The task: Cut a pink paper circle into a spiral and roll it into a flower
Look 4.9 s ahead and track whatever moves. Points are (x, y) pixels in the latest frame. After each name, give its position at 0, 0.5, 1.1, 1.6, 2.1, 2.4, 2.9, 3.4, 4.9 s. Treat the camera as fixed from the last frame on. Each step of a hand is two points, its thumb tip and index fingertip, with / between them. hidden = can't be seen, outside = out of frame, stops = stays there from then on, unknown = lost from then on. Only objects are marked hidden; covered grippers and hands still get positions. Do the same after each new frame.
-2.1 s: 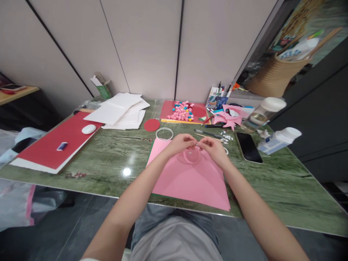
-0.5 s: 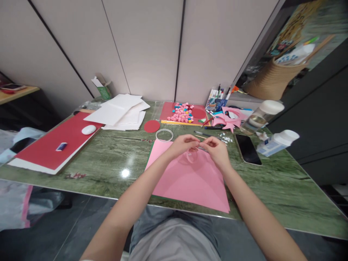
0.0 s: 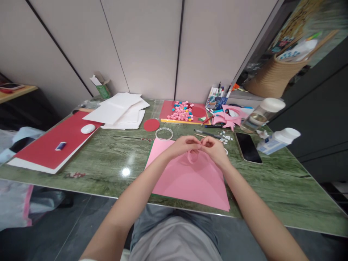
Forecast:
left hand: (201, 147)/(202, 147) (201, 151)/(203, 150) (202, 153)/(205, 152) (201, 149)/(203, 149) (199, 142)/(201, 141) (199, 143)/(202, 137) (198, 141)/(200, 134) (200, 146)/(202, 140) (200, 145)/(198, 139)
right hand: (199, 146)/(204, 147) (197, 150)/(204, 149) (197, 151)/(205, 149) (195, 151)/(199, 144) (200, 143)/(202, 138) (200, 143)/(200, 139) (204, 142)/(200, 139) (200, 145)/(201, 146) (198, 144)/(197, 143)

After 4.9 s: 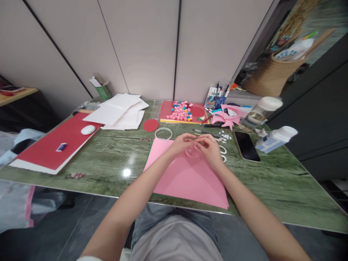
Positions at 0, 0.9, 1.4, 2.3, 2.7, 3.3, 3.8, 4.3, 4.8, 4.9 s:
right hand: (197, 143)/(195, 142) (197, 147)/(201, 148) (198, 143)/(198, 142) (200, 142)/(197, 140) (198, 144)/(199, 144) (197, 143)/(192, 140) (198, 144)/(199, 144) (197, 144)/(198, 143) (197, 143)/(191, 140) (197, 143)/(192, 140)

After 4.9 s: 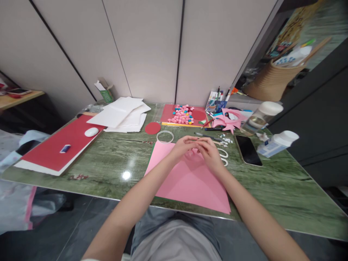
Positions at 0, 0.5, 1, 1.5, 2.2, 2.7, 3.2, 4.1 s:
right hand: (199, 146)/(193, 144) (199, 147)/(200, 147) (199, 147)/(200, 146) (200, 146)/(194, 143) (199, 147)/(199, 146) (199, 148)/(200, 148) (199, 146)/(194, 142) (199, 148)/(202, 148)

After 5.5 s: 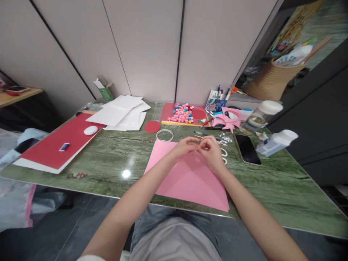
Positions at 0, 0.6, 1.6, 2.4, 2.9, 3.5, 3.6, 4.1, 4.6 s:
right hand: (198, 147)/(200, 147) (196, 147)/(193, 144) (198, 148)/(198, 147) (198, 145)/(198, 144) (197, 147)/(199, 147) (199, 144)/(194, 141) (199, 144)/(195, 141) (199, 146)/(199, 145) (198, 145)/(198, 144)

